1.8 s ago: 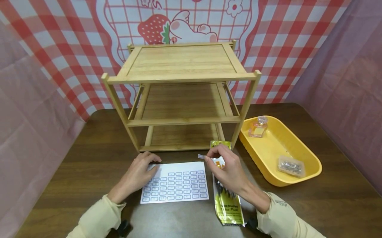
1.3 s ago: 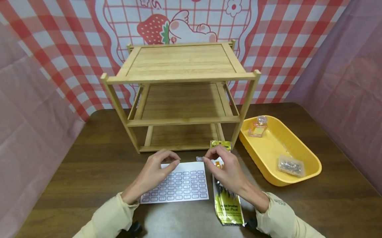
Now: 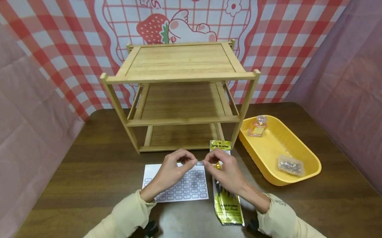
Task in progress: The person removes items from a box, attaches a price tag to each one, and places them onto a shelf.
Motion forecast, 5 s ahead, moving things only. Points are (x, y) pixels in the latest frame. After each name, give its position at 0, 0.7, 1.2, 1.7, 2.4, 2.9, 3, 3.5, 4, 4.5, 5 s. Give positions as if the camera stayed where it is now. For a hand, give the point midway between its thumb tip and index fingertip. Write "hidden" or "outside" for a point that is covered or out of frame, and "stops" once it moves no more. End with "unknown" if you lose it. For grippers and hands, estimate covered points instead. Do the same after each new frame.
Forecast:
small blue-bordered price tag: (200, 163) (208, 165) (213, 169) (217, 173) (221, 179) (222, 183) stops
left hand: (200, 161) (209, 162) (213, 167) (216, 171) (220, 177) (221, 180) (222, 180) (222, 181) stops
right hand: (208, 162) (217, 164) (221, 168) (224, 172) (228, 177) (230, 181) stops

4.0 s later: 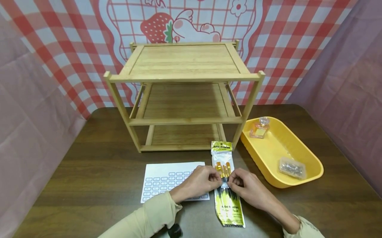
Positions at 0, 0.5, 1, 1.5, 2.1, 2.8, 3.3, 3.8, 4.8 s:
left hand: (225, 183) (225, 184) (225, 184) (224, 184) (224, 184) (218, 171) (216, 166) (217, 164) (216, 162)
right hand: (232, 183) (231, 184) (231, 183) (232, 184) (233, 184) (234, 177) (238, 170) stops

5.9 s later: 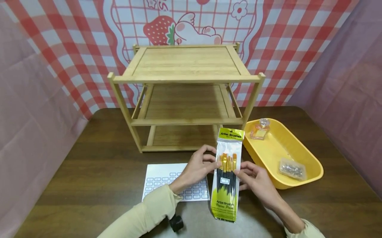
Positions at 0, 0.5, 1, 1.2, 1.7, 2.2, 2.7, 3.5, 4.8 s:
pack of artist paintbrushes: (227, 176) (227, 171) (228, 169) (230, 168) (232, 165) (233, 160) (233, 157) (230, 149) (228, 136)
small blue-bordered price tag: (225, 180) (225, 178) (226, 176) (227, 174) (229, 171) (230, 168) (229, 164) (227, 158) (223, 146)
left hand: (223, 157) (222, 155) (221, 156) (218, 156) (207, 155) (194, 151) (180, 146) (157, 142) (132, 128)
right hand: (237, 169) (235, 172) (237, 170) (239, 169) (241, 166) (243, 163) (242, 159) (240, 152) (237, 140)

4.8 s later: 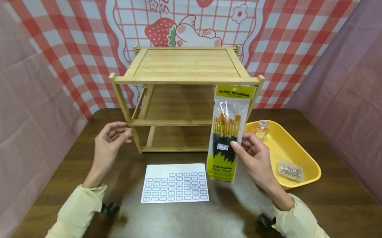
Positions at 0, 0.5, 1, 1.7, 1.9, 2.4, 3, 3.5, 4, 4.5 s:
pack of artist paintbrushes: (227, 137) (226, 132) (227, 128) (226, 127) (226, 126) (226, 122) (225, 110) (224, 98) (221, 85) (222, 75)
small blue-bordered price tag: (223, 147) (222, 143) (222, 139) (222, 138) (222, 138) (221, 134) (219, 124) (219, 113) (216, 101) (215, 93)
left hand: (133, 128) (130, 124) (130, 121) (134, 115) (135, 116) stops
right hand: (237, 141) (236, 137) (237, 133) (237, 133) (236, 132) (235, 128) (234, 117) (233, 106) (231, 94) (231, 86)

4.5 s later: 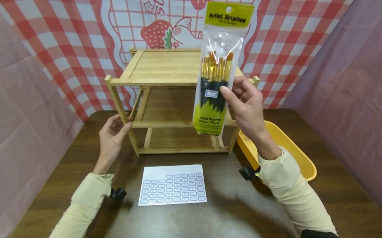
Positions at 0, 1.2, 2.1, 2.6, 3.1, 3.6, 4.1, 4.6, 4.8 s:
pack of artist paintbrushes: (217, 75) (212, 52) (206, 38) (204, 32) (200, 28) (198, 28) (195, 27) (192, 32) (191, 35)
small blue-bordered price tag: (211, 94) (207, 71) (202, 55) (200, 48) (197, 42) (195, 40) (192, 38) (190, 40) (188, 42)
right hand: (227, 87) (222, 67) (218, 50) (216, 44) (212, 39) (209, 37) (206, 34) (202, 38) (200, 41)

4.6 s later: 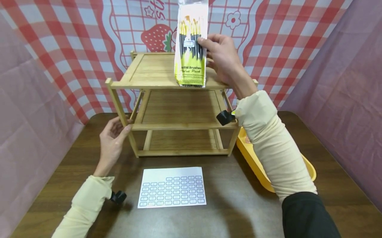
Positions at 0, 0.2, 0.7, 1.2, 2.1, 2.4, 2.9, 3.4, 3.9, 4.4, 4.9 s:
pack of artist paintbrushes: (192, 36) (191, 39) (188, 46) (188, 50) (185, 58) (185, 60) stops
small blue-bordered price tag: (189, 44) (187, 46) (185, 51) (185, 54) (184, 63) stops
right hand: (202, 42) (200, 45) (196, 51) (196, 56) (194, 61) (195, 63) (198, 61) (206, 56) (220, 71) (236, 90) (249, 106)

